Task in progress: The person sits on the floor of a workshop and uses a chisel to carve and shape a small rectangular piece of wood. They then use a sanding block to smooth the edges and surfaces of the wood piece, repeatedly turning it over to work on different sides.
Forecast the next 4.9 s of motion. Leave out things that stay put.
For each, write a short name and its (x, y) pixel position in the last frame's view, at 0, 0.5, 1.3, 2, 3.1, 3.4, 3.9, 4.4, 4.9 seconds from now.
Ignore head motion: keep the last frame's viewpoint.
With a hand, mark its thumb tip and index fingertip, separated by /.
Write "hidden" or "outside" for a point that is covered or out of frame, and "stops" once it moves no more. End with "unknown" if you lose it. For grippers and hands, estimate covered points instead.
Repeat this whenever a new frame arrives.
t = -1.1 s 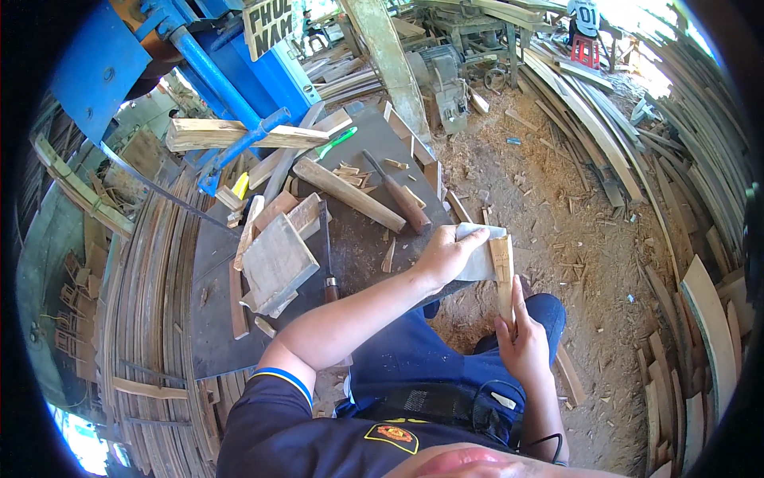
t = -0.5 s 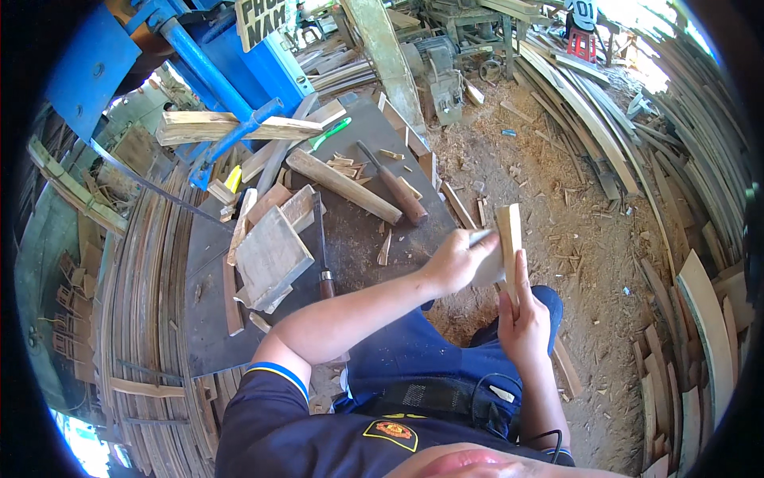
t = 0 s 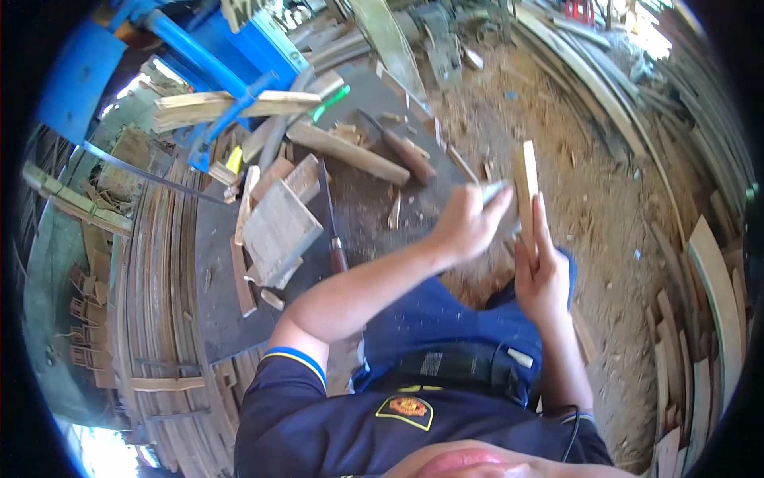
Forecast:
narrow light wooden stick: (526, 203) (516, 216) (530, 243) (536, 230) (538, 219) (529, 231) (523, 224) (536, 213) (549, 222)
folded gray sandpaper: (498, 203) (489, 199) (507, 199) (508, 267) (514, 238) (505, 201) (495, 177) (510, 229) (523, 249)
left hand: (506, 181)/(503, 196) (501, 183)/(502, 189) (521, 198)/(514, 217) (515, 240)/(505, 246) (515, 211)/(510, 226) (502, 184)/(501, 202) (493, 179)/(498, 195) (509, 223)/(508, 231) (525, 253)/(520, 249)
right hand: (521, 251)/(537, 202) (514, 262)/(532, 209) (517, 280)/(548, 233) (525, 268)/(549, 219) (529, 261)/(555, 211) (525, 267)/(553, 216) (514, 265)/(541, 212) (527, 251)/(551, 199) (544, 234)/(569, 184)

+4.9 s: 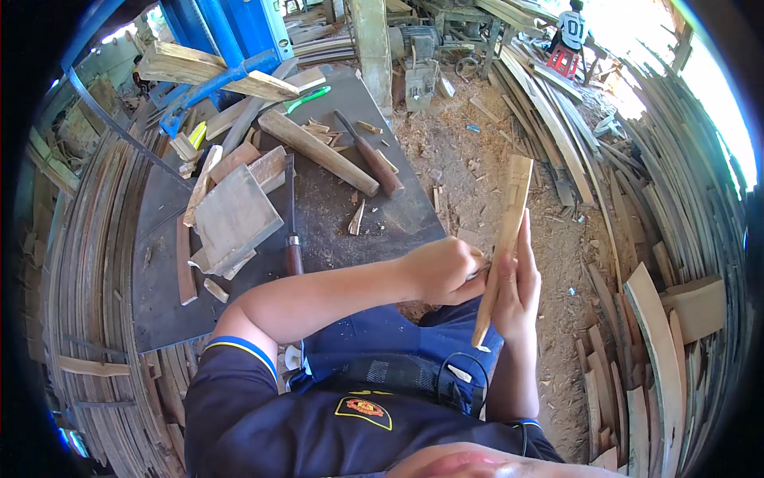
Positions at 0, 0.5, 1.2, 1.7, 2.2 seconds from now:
narrow light wooden stick: (505, 249) (507, 251) (543, 230) (524, 231) (302, 195)
folded gray sandpaper: (476, 270) (485, 262) (492, 298) (401, 178) hidden
left hand: (479, 273)/(473, 270) (481, 275)/(472, 270) (496, 296)/(481, 293) (396, 176)/(391, 182) (212, 144)/(204, 148)
right hand: (500, 258)/(528, 218) (510, 252)/(529, 220) (558, 225)/(568, 203) (535, 220)/(547, 192) (427, 210)/(434, 201)

